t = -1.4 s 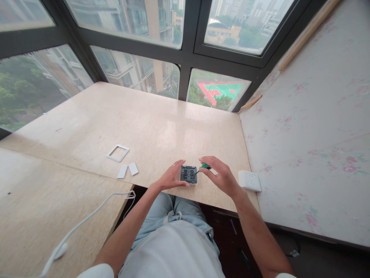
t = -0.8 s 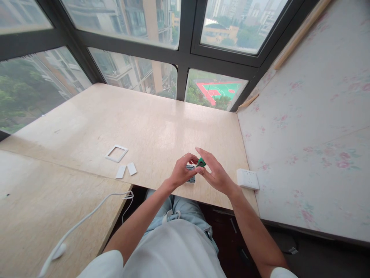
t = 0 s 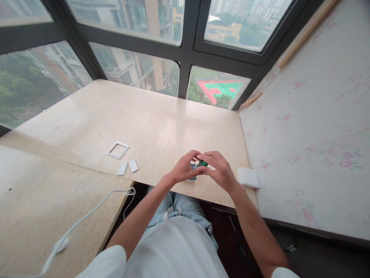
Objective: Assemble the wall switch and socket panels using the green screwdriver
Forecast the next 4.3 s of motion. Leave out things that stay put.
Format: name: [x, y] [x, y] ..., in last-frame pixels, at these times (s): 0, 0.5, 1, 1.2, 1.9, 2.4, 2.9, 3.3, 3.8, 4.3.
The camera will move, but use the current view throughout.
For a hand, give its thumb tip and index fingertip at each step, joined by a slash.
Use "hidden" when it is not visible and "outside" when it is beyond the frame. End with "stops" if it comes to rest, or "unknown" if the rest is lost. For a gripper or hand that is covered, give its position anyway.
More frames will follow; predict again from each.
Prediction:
green screwdriver: [201, 164] [200, 164] [199, 165] [200, 164] [198, 164] [200, 162] [200, 161] [201, 161] [201, 160] [192, 164]
left hand: [207, 172]/[203, 158] [190, 183]/[190, 163] [190, 182]/[189, 162] stops
right hand: [200, 167]/[196, 155] [205, 165]/[197, 155] [203, 165]/[196, 154] [198, 165]/[196, 153] [200, 162]/[197, 149] [199, 162]/[195, 149] [196, 160]/[196, 153] [196, 160]/[199, 158] [199, 155]/[204, 158] [190, 160]/[194, 161]

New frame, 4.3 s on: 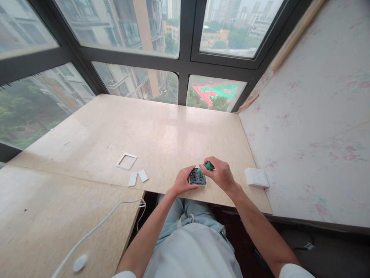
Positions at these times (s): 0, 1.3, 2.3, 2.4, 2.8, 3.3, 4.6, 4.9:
green screwdriver: [203, 169] [198, 165] [197, 164] [194, 163] [194, 161] [198, 162] [195, 164] [193, 161]
left hand: [200, 188]/[195, 166] [201, 188]/[197, 168] [198, 167]/[194, 161] [196, 168]/[193, 158] [197, 163]/[196, 156] [196, 156]/[201, 155] [191, 154]/[197, 155] [196, 160]/[195, 156]
right hand: [201, 165]/[204, 166] [192, 164]/[196, 166] [197, 172]/[193, 156] [198, 178]/[195, 156] [196, 188]/[195, 167] stops

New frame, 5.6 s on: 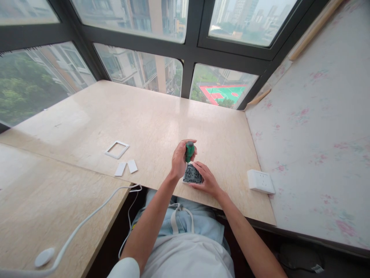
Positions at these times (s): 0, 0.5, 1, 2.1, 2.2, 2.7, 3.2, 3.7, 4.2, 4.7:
left hand: [183, 143]/[194, 143] [186, 143]/[193, 147] [186, 145]/[189, 147] [191, 145]/[191, 149] [191, 145]/[195, 151] [188, 143]/[188, 145] [187, 143]/[195, 148] [181, 145]/[192, 141] [189, 147]/[198, 149] [197, 152]/[189, 147]

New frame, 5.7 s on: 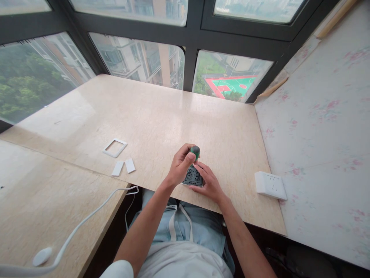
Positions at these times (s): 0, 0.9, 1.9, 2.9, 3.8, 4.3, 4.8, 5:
green screwdriver: [194, 154] [190, 156] [180, 158] [172, 164] [169, 163] [165, 159] stops
left hand: [193, 153]/[197, 154] [191, 147]/[194, 152] [182, 148]/[184, 151] [175, 172]/[180, 171] [175, 171]/[180, 167] [188, 178]/[192, 171] [188, 179]/[192, 171] [188, 182]/[192, 175]

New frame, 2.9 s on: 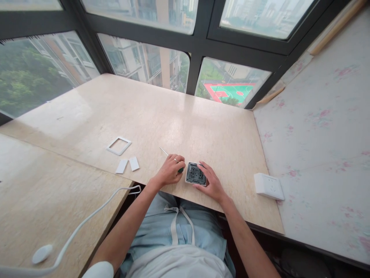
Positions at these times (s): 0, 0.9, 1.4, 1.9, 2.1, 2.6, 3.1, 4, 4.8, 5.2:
green screwdriver: [175, 164] [172, 162] [168, 159] stops
dark switch module in white box: [196, 175] [196, 175] [197, 175] [197, 175] [198, 174] [196, 175] [196, 175] [196, 175] [201, 174] [204, 175]
white rocker cover: [121, 166] [121, 166] [121, 166] [121, 166] [121, 166] [121, 166] [121, 166] [119, 167] [198, 171] [204, 172]
left hand: [179, 171]/[183, 170] [178, 170]/[184, 166] [192, 177]/[196, 171] [192, 178]/[195, 170] [192, 181]/[196, 174] [191, 181]/[196, 177] [177, 179]/[181, 171] [120, 172]/[113, 163] [197, 178]/[196, 170] [202, 180]/[204, 175]
right hand: [194, 184]/[197, 164] [195, 184]/[197, 166] [195, 184]/[197, 166] [194, 184]/[198, 165] [196, 184]/[197, 168] [197, 183]/[195, 172] [196, 184]/[199, 167] [196, 184]/[201, 166] [200, 185]/[214, 164] [201, 184]/[216, 166]

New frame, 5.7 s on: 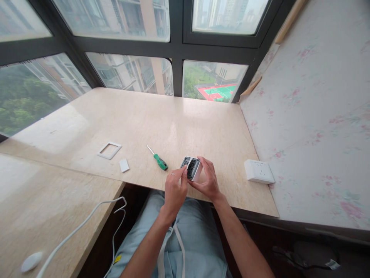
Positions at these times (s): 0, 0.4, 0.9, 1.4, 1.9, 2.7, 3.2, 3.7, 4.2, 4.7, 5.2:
left hand: [186, 171]/[189, 167] [188, 172]/[191, 167] [189, 172]/[192, 168] [196, 176]/[198, 168] [197, 176]/[196, 170] [191, 183]/[192, 170] [191, 182]/[193, 172] [191, 183]/[193, 172] [186, 184]/[192, 173] [185, 182]/[193, 173] [185, 186]/[186, 167]
right hand: [188, 179]/[200, 156] [188, 179]/[201, 156] [189, 178]/[200, 156] [190, 177]/[203, 156] [191, 177]/[204, 155] [189, 177]/[193, 160] stops

